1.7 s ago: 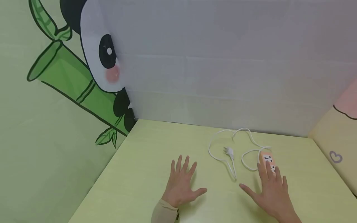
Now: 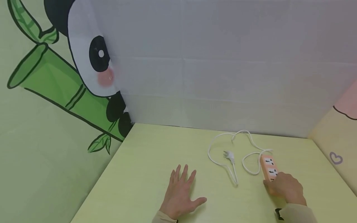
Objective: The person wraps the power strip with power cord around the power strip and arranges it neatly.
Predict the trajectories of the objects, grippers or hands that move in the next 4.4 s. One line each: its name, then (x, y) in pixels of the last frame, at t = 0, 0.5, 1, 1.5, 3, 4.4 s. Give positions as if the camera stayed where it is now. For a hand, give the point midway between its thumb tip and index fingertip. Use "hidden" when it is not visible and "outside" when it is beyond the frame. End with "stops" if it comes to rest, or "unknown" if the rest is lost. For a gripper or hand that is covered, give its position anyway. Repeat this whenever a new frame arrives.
peach power strip with white cord: (271, 172) (272, 172) (275, 165) (273, 161) (257, 155) (245, 165)
left hand: (195, 183) (195, 183) (195, 184) (194, 184) (188, 170) (198, 139)
right hand: (265, 182) (266, 181) (271, 175) (272, 165) (253, 164) (242, 173)

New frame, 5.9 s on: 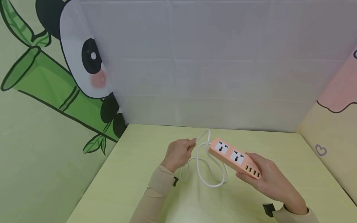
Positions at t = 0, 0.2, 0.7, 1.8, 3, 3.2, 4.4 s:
peach power strip with white cord: (234, 157) (235, 157) (235, 157) (235, 160) (232, 167) (232, 168) (235, 165)
left hand: (191, 143) (190, 143) (187, 141) (192, 132) (189, 127) (189, 128) (185, 136)
right hand: (233, 165) (233, 166) (233, 165) (233, 169) (231, 175) (231, 176) (235, 174)

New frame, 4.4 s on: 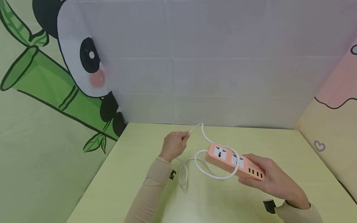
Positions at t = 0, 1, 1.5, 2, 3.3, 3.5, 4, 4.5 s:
peach power strip with white cord: (234, 162) (239, 156) (243, 149) (245, 146) (245, 144) (245, 144) (244, 144) (241, 146)
left hand: (185, 134) (184, 146) (181, 153) (179, 160) (173, 173) (174, 173) (177, 174) (182, 171)
right hand: (233, 171) (237, 164) (240, 157) (242, 154) (241, 152) (242, 152) (241, 153) (239, 153)

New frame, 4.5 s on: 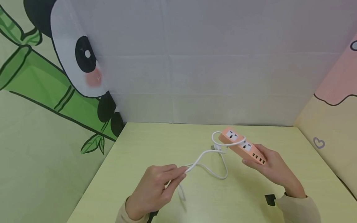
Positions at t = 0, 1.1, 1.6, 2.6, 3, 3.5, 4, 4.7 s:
peach power strip with white cord: (242, 146) (240, 147) (239, 148) (235, 152) (234, 154) (234, 156) (233, 160) (236, 167)
left hand: (182, 174) (187, 191) (188, 191) (191, 178) (195, 171) (198, 153) (199, 134) (205, 127)
right hand: (240, 153) (238, 155) (236, 156) (233, 160) (232, 162) (231, 165) (231, 169) (233, 176)

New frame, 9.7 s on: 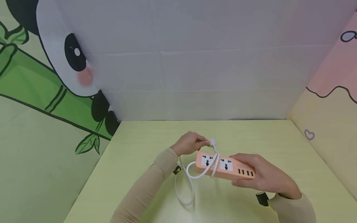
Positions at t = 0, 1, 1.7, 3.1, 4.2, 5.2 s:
peach power strip with white cord: (225, 167) (232, 156) (235, 152) (234, 149) (237, 147) (238, 148)
left hand: (204, 144) (199, 150) (199, 158) (199, 172) (201, 184) (198, 191)
right hand: (224, 172) (231, 164) (234, 159) (232, 155) (235, 153) (236, 153)

